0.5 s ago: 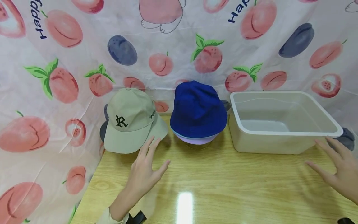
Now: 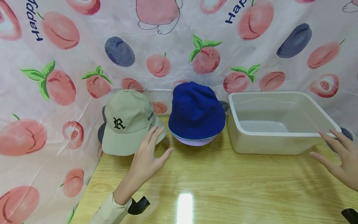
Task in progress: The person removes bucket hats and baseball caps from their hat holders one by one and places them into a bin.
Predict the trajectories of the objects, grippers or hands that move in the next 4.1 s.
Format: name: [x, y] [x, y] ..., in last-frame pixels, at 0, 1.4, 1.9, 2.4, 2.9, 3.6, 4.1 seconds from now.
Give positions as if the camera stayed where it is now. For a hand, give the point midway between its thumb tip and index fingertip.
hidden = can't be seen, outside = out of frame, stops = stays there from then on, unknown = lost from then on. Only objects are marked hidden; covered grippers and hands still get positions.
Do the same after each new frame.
dark blue bucket hat: [196, 111] [196, 111] [196, 111] [196, 111] [198, 112] [199, 112] [204, 103]
left hand: [170, 138] [183, 106] [185, 97] [194, 93] [197, 93] [194, 86] [198, 74]
right hand: [318, 144] [323, 123] stops

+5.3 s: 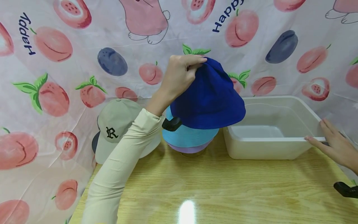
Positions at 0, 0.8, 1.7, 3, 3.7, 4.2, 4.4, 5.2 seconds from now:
dark blue bucket hat: [209, 98] [234, 92] [279, 98] [281, 106] [279, 115] [283, 121] [281, 123] [268, 130]
left hand: [205, 61] [235, 51] [268, 55] [265, 75] [270, 90] [274, 101] [270, 104] [261, 120]

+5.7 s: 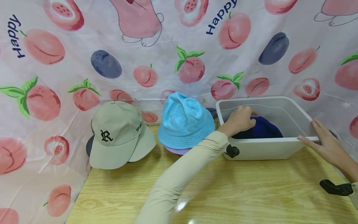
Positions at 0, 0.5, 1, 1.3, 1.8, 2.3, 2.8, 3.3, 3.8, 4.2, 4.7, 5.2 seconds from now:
left hand: [256, 117] [248, 113] [243, 108] [239, 106] [227, 99] [209, 97] [198, 100] [191, 103] [184, 103] [185, 104] [182, 101] [182, 95]

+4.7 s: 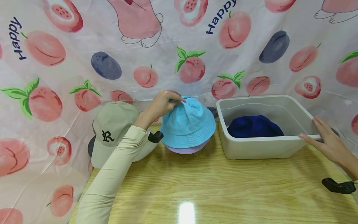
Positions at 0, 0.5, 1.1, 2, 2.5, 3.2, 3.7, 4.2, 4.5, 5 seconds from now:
light blue bucket hat: [188, 122] [188, 121] [191, 116] [201, 108] [212, 108] [239, 104] [258, 101] [265, 99] [266, 100] [272, 101]
left hand: [183, 101] [182, 95] [184, 87] [197, 75] [208, 71] [229, 58] [247, 55] [254, 57] [256, 60] [260, 65]

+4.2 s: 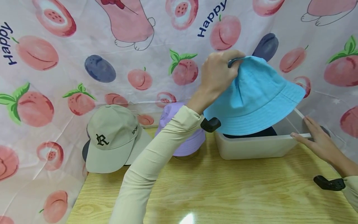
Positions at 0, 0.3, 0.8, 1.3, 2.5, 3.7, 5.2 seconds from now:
light blue bucket hat: [255, 96] [256, 98] [262, 100] [262, 104] [259, 121] [257, 124] [249, 125]
left hand: [243, 57] [246, 61] [250, 66] [250, 73] [255, 104] [254, 115] [237, 115]

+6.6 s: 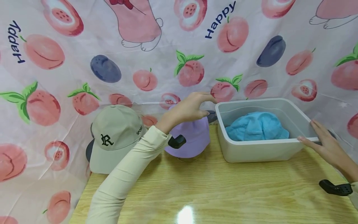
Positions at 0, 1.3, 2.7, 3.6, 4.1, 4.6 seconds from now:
lavender bucket hat: [189, 135] [189, 135] [189, 131] [189, 119] [189, 114] [186, 117]
left hand: [213, 108] [189, 117] [184, 107] [181, 94] [178, 89] [176, 92]

